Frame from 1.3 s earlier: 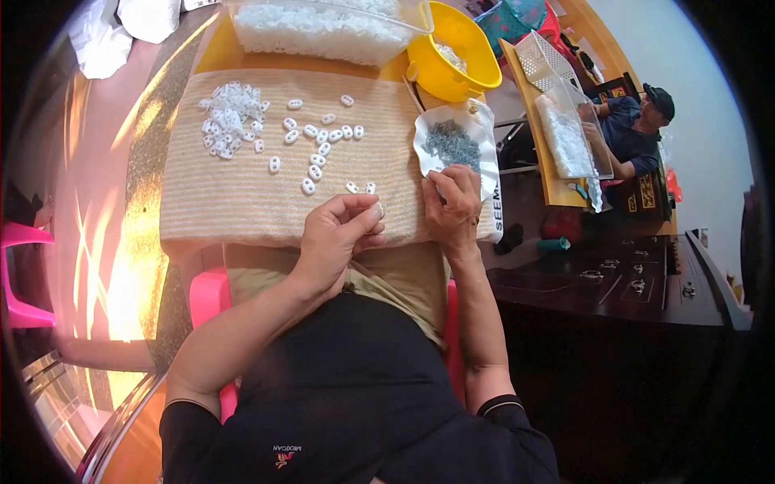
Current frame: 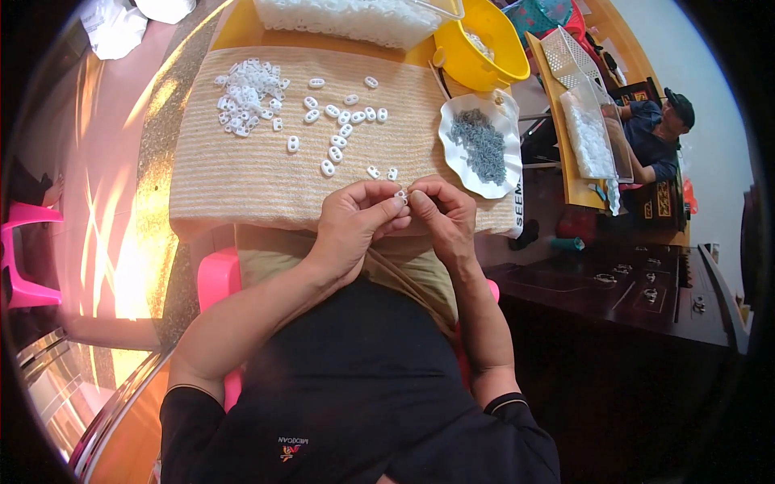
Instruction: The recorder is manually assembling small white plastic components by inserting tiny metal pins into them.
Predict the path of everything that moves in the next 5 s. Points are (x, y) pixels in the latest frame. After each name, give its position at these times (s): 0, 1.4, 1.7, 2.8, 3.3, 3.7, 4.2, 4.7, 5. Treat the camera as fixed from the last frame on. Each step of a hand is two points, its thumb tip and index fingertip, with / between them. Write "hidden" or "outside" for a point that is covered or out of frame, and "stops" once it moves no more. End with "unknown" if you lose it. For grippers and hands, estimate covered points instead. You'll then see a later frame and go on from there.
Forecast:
small white plastic insert: (401, 195) (399, 204) (401, 200) (399, 198) (392, 187) stops
white oval two-hole shell: (383, 115) (383, 115) (383, 115) (383, 115) (383, 115) (382, 115) (394, 134) (397, 147) hidden
tiny metal spring pin: (407, 196) (403, 201) (405, 199) (403, 194) (398, 180) (398, 178) stops
left hand: (397, 198)/(398, 192) (401, 205)/(401, 198) (401, 201)/(403, 194) (398, 200)/(401, 192) (390, 191)/(391, 183) (391, 189)/(391, 181) (387, 188)/(388, 179) stops
right hand: (415, 196)/(411, 196) (408, 201)/(403, 209) (413, 198)/(405, 199) (411, 196)/(402, 193) (405, 129)/(404, 120) (386, 119)/(388, 112) (396, 142)/(394, 134) (405, 151)/(401, 144) (407, 147)/(405, 140)

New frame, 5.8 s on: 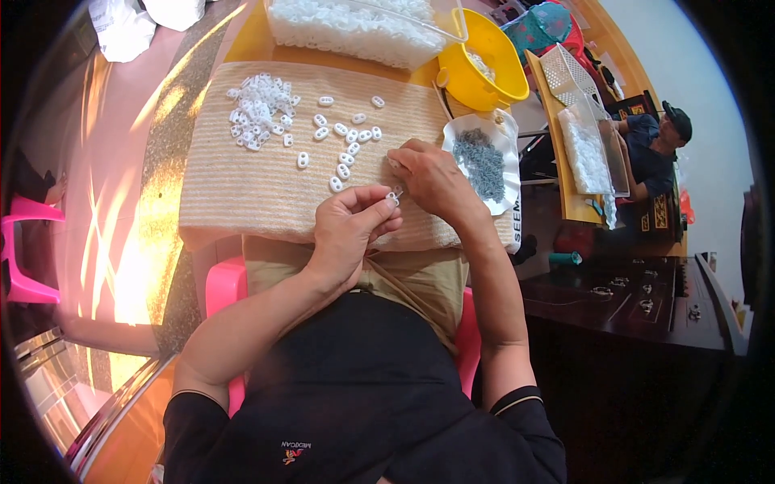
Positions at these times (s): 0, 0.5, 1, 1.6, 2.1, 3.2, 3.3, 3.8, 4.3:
white oval two-hole shell: hidden (403, 167) (410, 173) (411, 174) (406, 176) (403, 187) (403, 188) (398, 193) (399, 192)
right hand: (401, 166)/(398, 161) (406, 180)/(403, 162) (411, 185)/(406, 166) (413, 176)/(405, 167) (409, 187)/(402, 167) (409, 200)/(398, 181) (409, 200)/(398, 182) (404, 205)/(392, 185) (405, 206)/(393, 187)

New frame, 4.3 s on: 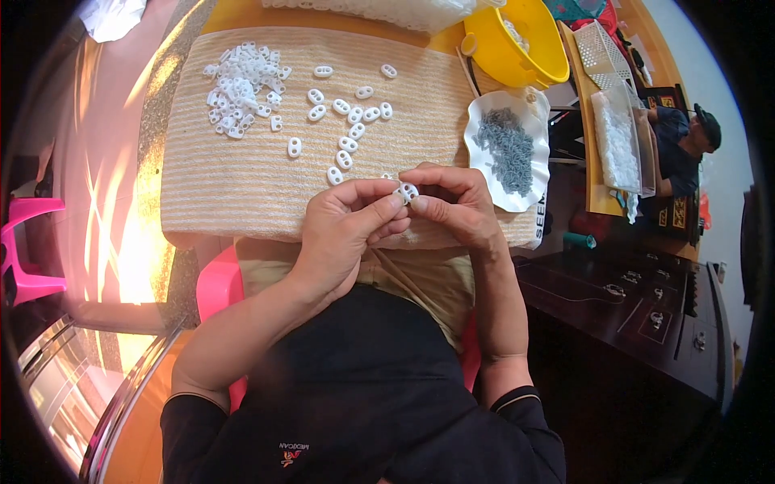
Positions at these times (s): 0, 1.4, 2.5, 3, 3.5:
small white plastic insert: (400, 196) (412, 207) hidden hidden hidden
left hand: (395, 197)/(398, 189) (407, 206)/(399, 205) (413, 205)/(412, 204) (427, 224)/(424, 221) (448, 264)/(444, 260)
right hand: (417, 204)/(403, 180) (414, 220)/(405, 191) (552, 61)/(558, 51) (407, 137)/(407, 118) (405, 166)/(402, 154)

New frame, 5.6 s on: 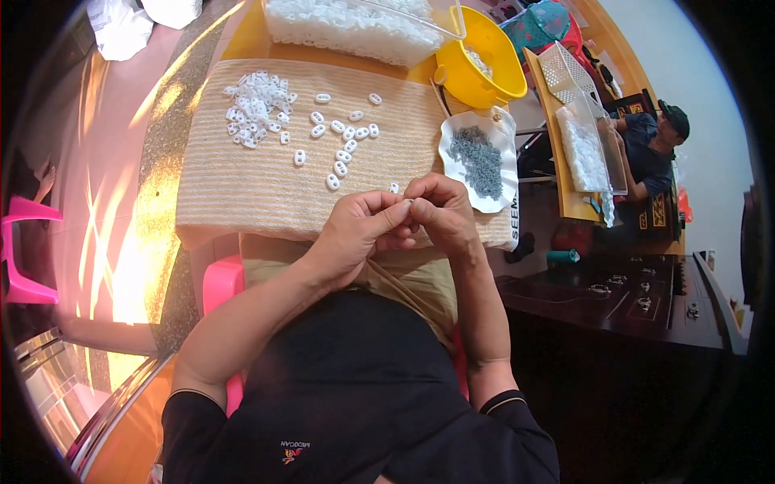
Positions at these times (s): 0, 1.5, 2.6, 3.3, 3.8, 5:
tiny metal spring pin: hidden hidden hidden (418, 190) (406, 199) (403, 204)
left hand: (404, 203)/(414, 210) (399, 203)/(406, 197) (400, 208)/(403, 203) (398, 205)/(401, 200) stops
right hand: (414, 204)/(411, 199) (413, 203)/(408, 187) (467, 172)/(468, 169) (423, 196)/(419, 187) (413, 201)/(408, 194) (409, 203)/(404, 201)

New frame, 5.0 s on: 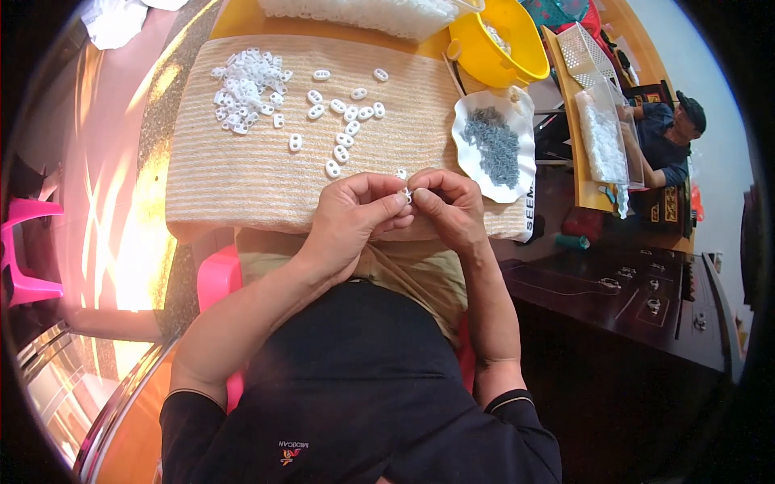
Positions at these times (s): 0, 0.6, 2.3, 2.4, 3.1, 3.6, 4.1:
small white plastic insert: (407, 196) (402, 198) (400, 188) (400, 189) (400, 186) stops
white oval two-hole shell: (379, 110) (379, 110) (379, 110) (379, 110) (390, 114) (396, 130) (403, 136)
tiny metal spring pin: (411, 192) (406, 196) (405, 182) stops
right hand: (417, 192)/(412, 189) (410, 201)/(408, 201) (415, 155)/(411, 145) (410, 149)/(407, 138) (400, 111)/(400, 105) (404, 132)/(401, 126) (412, 140)/(404, 128)

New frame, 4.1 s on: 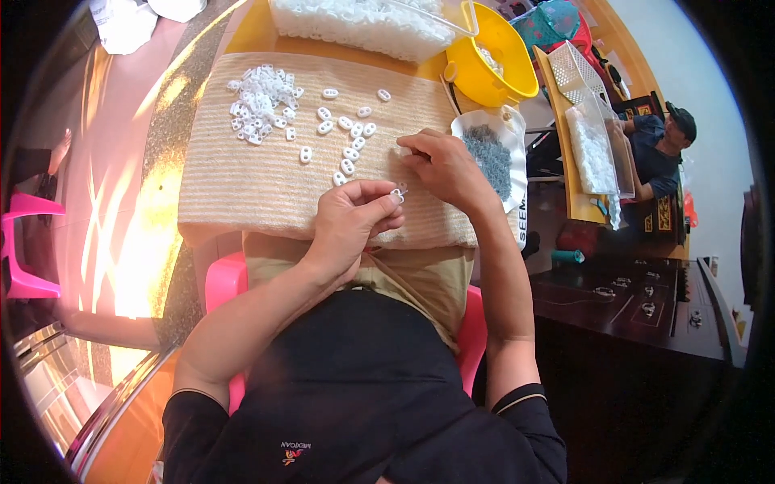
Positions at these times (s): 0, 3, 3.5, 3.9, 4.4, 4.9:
white oval two-hole shell: (403, 151) (408, 191) stops
right hand: (411, 156)/(404, 145) (415, 200)/(404, 183) stops

